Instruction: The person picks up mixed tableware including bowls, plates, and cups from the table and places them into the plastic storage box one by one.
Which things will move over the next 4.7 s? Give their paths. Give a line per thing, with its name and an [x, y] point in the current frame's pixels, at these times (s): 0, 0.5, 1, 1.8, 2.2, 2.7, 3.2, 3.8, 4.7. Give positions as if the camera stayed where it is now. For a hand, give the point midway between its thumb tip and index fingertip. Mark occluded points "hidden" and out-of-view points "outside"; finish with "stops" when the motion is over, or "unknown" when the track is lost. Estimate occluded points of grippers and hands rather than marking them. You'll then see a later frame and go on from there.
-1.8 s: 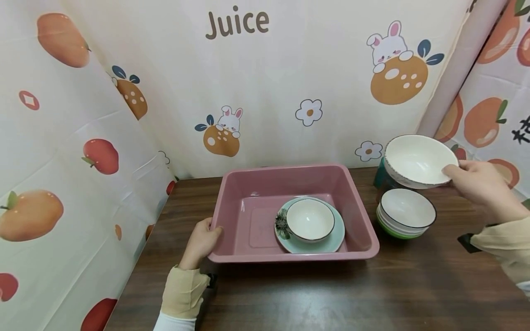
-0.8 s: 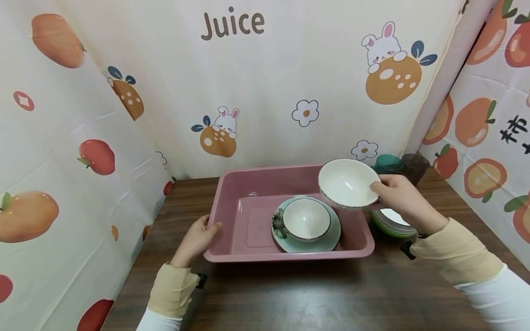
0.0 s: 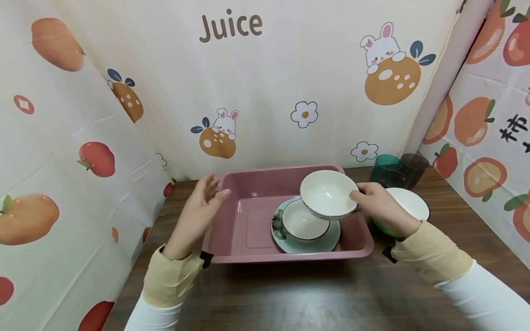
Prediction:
cream bowl with patterned rim: [329, 195] [321, 199] [313, 203] [318, 201] [309, 207] [308, 215] stops
left hand: [221, 180] [283, 189] [298, 196] [294, 193] [289, 196] [290, 202] [290, 205] stops
right hand: [349, 194] [340, 197] [332, 200] [338, 196] [355, 200] [355, 214] stops

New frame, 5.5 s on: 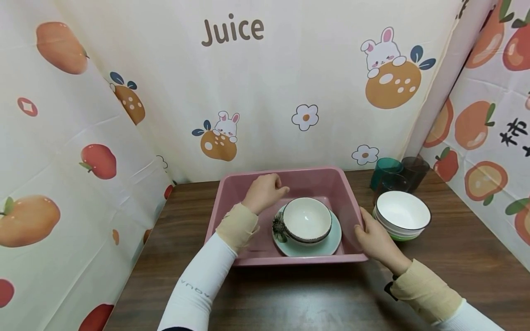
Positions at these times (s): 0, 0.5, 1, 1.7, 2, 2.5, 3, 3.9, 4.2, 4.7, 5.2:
white bowl with dark rim: [403, 211] [403, 211] [403, 211] [403, 211] [403, 211] [403, 211] [403, 211] [403, 211] [402, 211] [405, 203] [379, 196]
left hand: [284, 192] [254, 178] [212, 191] [218, 222] stops
right hand: [356, 216] [357, 216] [357, 216] [356, 217] [354, 217] [379, 194] [422, 187] [425, 205] [425, 203] [428, 195] [400, 190]

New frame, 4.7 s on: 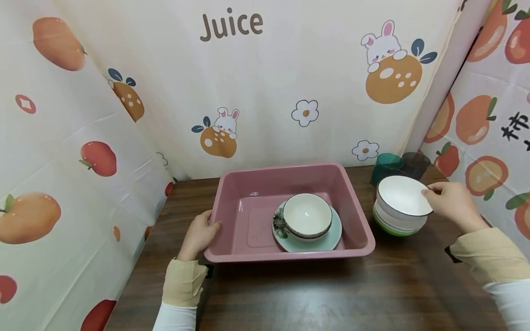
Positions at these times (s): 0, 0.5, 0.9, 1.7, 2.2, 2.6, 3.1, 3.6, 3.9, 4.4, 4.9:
white bowl with dark rim: [404, 199] [378, 191] [355, 193] [324, 199] [314, 206] [312, 201] [308, 208] [310, 211] [309, 212] stops
left hand: [217, 218] [217, 219] [209, 213] [272, 192] [298, 198] [291, 195] [293, 200] [299, 200] [298, 200] [296, 202] [294, 203]
right hand: [428, 191] [400, 186] [375, 186] [345, 193] [334, 199] [340, 190] [356, 207] stops

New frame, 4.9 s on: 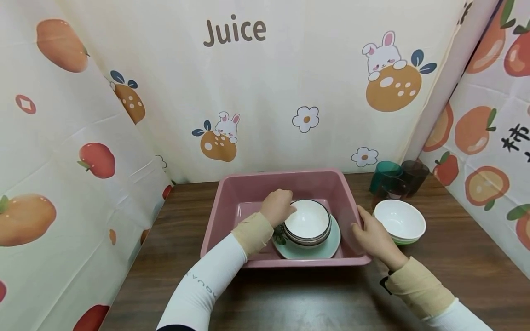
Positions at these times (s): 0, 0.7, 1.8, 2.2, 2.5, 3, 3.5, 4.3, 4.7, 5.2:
plain white bowl: [400, 220] [400, 220] [400, 220] [400, 220] [400, 220] [400, 220] [400, 220] [399, 224] [402, 222] [404, 201]
left hand: [293, 208] [278, 196] [206, 211] [214, 223] [217, 228] stops
right hand: [355, 215] [354, 215] [355, 214] [354, 214] [354, 215] [378, 199] [423, 203] [421, 217] [424, 212] [419, 200]

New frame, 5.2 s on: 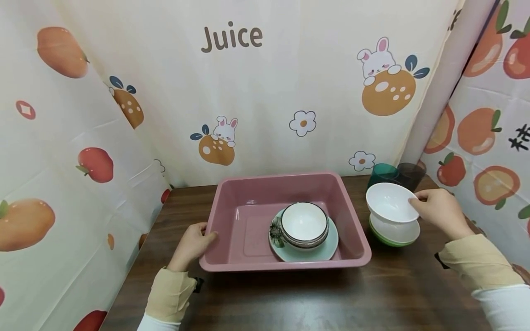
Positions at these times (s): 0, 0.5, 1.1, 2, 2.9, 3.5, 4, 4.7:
plain white bowl: [393, 203] [365, 196] [321, 206] [312, 208] [304, 214] [304, 219] stops
left hand: [215, 232] [218, 204] [291, 197] [293, 199] [287, 203] [288, 208] stops
right hand: [414, 201] [383, 193] [340, 201] [326, 201] [353, 210] [351, 218] stops

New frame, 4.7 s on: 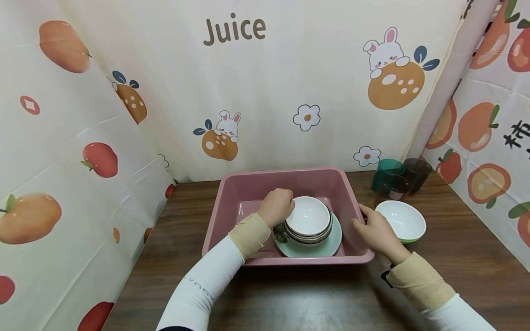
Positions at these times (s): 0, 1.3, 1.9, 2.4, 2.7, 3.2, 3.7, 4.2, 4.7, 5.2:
left hand: [291, 205] [214, 191] [217, 221] stops
right hand: [355, 214] [356, 213] [356, 213] [355, 213] [360, 207] [390, 194] [414, 201] [421, 213] [423, 218] [424, 216]

